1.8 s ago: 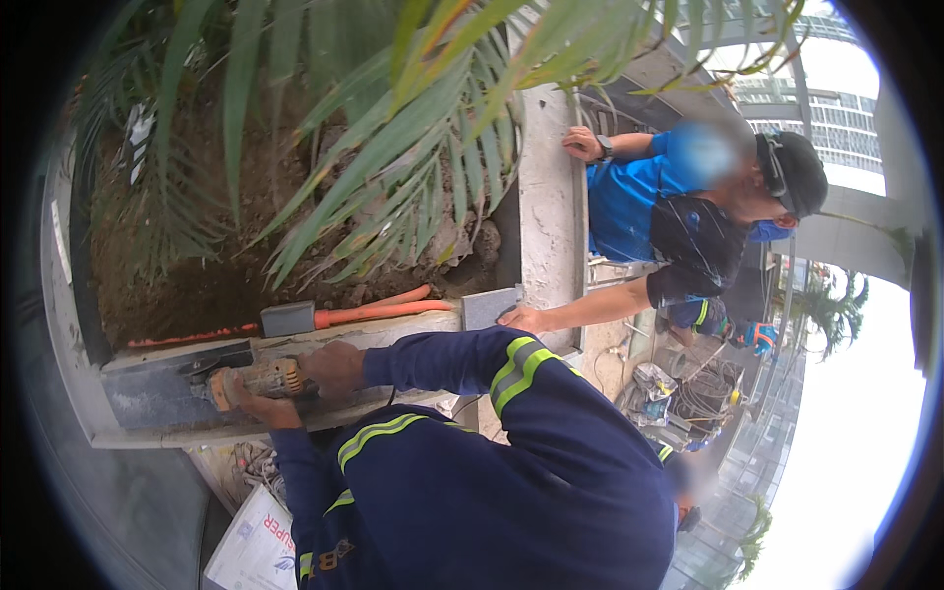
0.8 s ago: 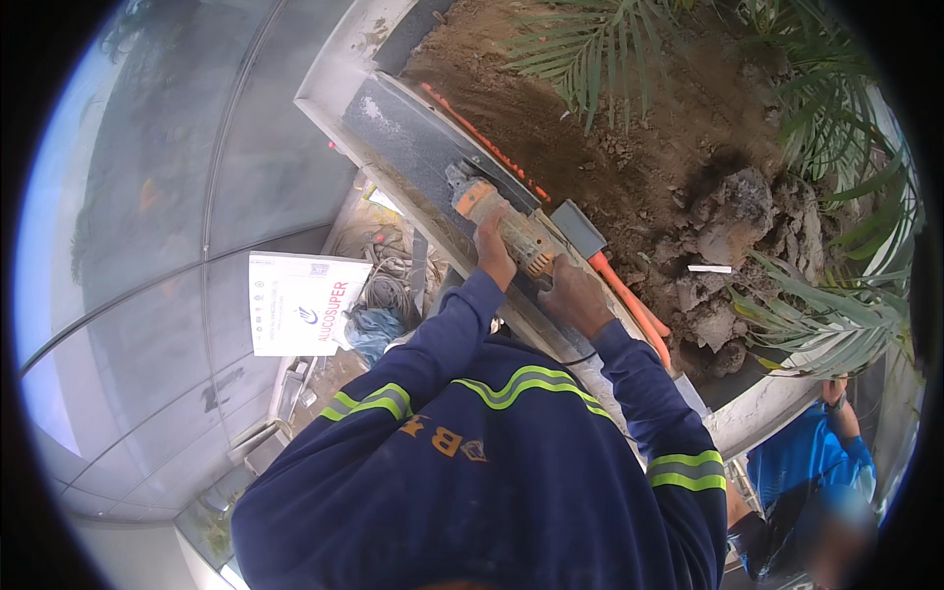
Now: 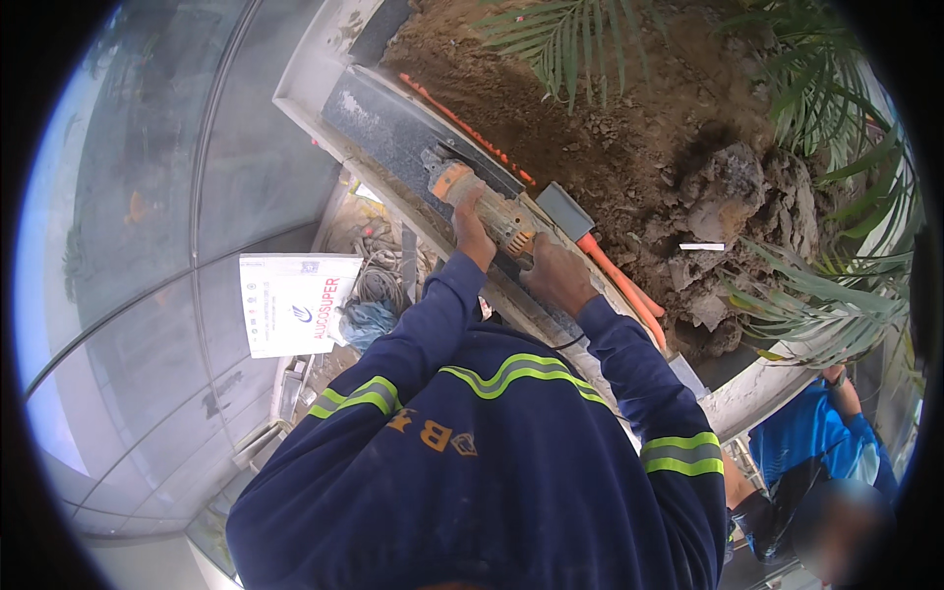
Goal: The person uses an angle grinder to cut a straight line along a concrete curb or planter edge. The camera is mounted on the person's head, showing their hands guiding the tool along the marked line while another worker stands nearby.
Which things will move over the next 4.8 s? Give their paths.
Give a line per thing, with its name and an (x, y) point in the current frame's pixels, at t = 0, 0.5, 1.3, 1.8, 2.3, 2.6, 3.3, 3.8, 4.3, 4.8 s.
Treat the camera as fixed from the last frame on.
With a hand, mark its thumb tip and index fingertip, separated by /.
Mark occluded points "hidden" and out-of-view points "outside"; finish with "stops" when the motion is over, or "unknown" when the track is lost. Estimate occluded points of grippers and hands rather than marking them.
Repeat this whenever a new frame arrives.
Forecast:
orange angle grinder: (493, 212) (520, 243) (523, 245) (506, 225) (516, 234) (511, 230) (510, 229) (534, 259) (538, 265) (541, 263)
left hand: (478, 187)/(483, 184) (509, 216)/(516, 213) (512, 218)/(517, 215) (497, 200)/(502, 197) (501, 209)/(506, 205) (500, 205)/(506, 200) (500, 205)/(508, 201) (519, 232)/(526, 227) (527, 236)/(530, 231) (530, 239)/(536, 235)
right hand: (527, 273)/(543, 251) (550, 305)/(569, 283) (554, 309)/(572, 287) (542, 289)/(559, 267) (548, 295)/(564, 277) (546, 293)/(561, 275) (547, 292)/(563, 271) (565, 320)/(583, 300) (566, 328)/(586, 306) (568, 327)/(590, 309)

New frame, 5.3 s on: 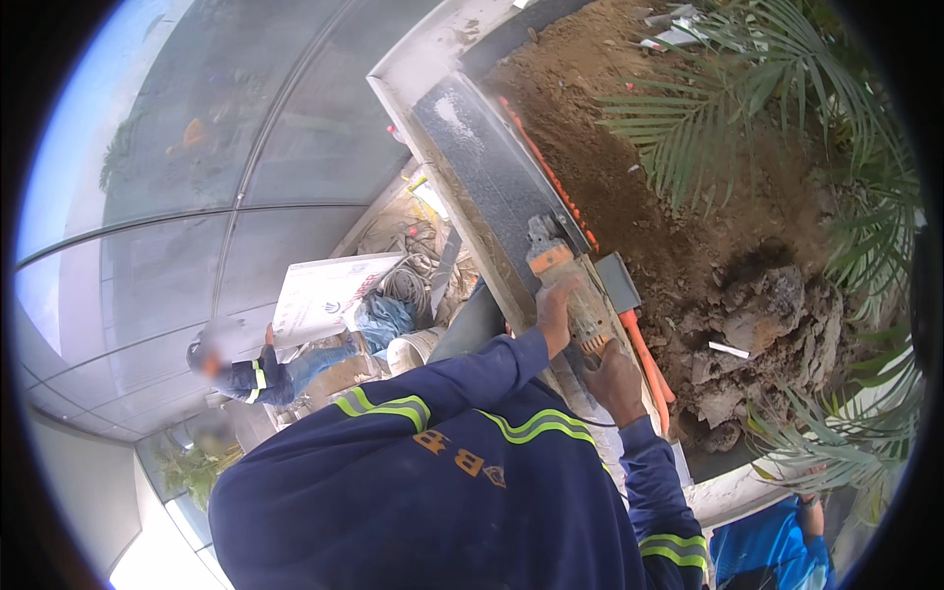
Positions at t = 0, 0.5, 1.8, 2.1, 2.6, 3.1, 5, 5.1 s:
orange angle grinder: (574, 298) (552, 267) (551, 263) (550, 260) (549, 256) (561, 276) (568, 298) (570, 302)
left hand: (572, 276)/(577, 278) (550, 238)/(551, 238) (544, 235)/(550, 234) (543, 232)/(546, 228) (543, 225)/(551, 227) (558, 249)/(562, 250) (564, 272)/(570, 270) (565, 274)/(569, 271)
right hand: (581, 363)/(606, 352) (570, 331)/(589, 315) (568, 331)/(586, 315) (566, 327)/(585, 312) (563, 314)/(585, 303) (571, 335)/(597, 323) (577, 363)/(599, 349) (578, 364)/(600, 351)

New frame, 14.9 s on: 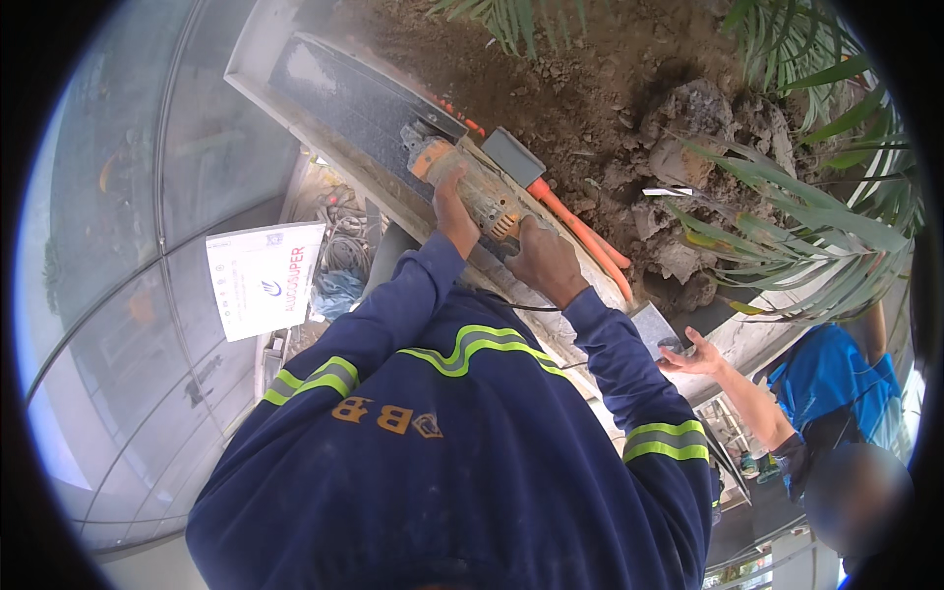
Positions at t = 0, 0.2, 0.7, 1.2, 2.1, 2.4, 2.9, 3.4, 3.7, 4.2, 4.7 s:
orange angle grinder: (476, 193) (480, 199) (479, 195) (479, 196) (478, 195) (480, 197) (479, 196) (483, 198) (454, 192) (351, 191) (348, 214)
left hand: (459, 167)/(467, 160) (464, 172)/(472, 164) (462, 167)/(471, 162) (463, 168)/(472, 163) (462, 168)/(469, 162) (464, 169)/(472, 164) (464, 169)/(471, 162) (467, 171)/(475, 167) (434, 169)/(445, 164) (320, 171)/(336, 156) (316, 205)/(337, 187)
right hand: (514, 256)/(530, 239) (515, 259)/(532, 242) (508, 258)/(532, 243) (513, 260)/(532, 239) (511, 258)/(532, 238) (511, 261)/(533, 242) (514, 260)/(533, 240) (518, 260)/(536, 245) (482, 250)/(510, 232) (430, 81)/(449, 76) (419, 37)/(430, 35)

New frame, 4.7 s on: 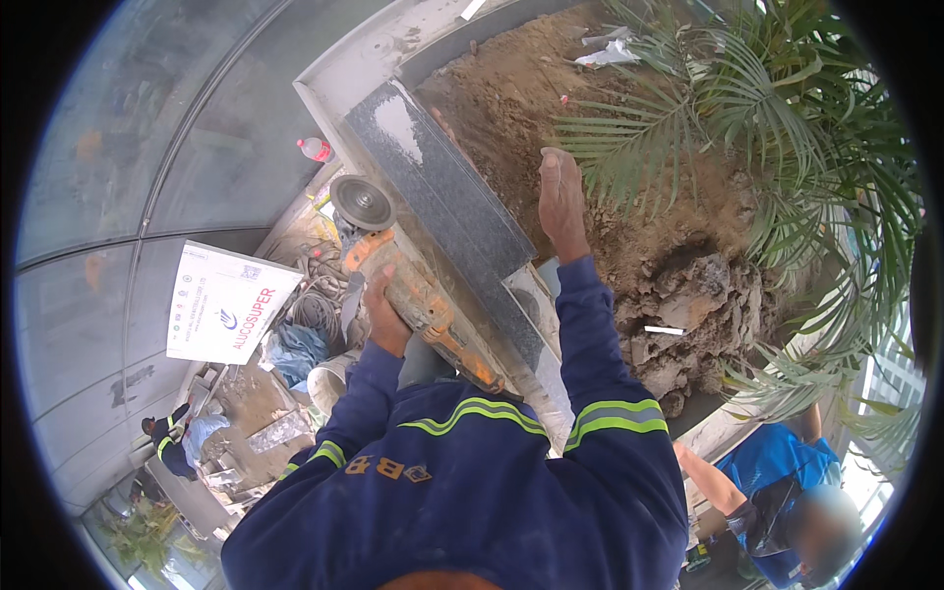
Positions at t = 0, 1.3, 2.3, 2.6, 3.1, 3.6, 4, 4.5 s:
orange angle grinder: (410, 292) (409, 268) (426, 163) (425, 162) (427, 166) (422, 157) (417, 150) (428, 168)
left hand: (383, 272)/(403, 260) (390, 245)/(410, 237) (419, 138)/(424, 144) (418, 136)/(422, 140) (421, 142)/(425, 144) (417, 133)/(421, 137) (413, 125)/(419, 132) (422, 145)/(429, 147)
right hand: (548, 161)/(545, 157) (519, 122)/(527, 142) (445, 217)/(460, 203) (439, 217)/(459, 204) (439, 223)/(460, 208) (436, 213)/(454, 199) (430, 205)/(451, 191) (444, 227)/(464, 213)

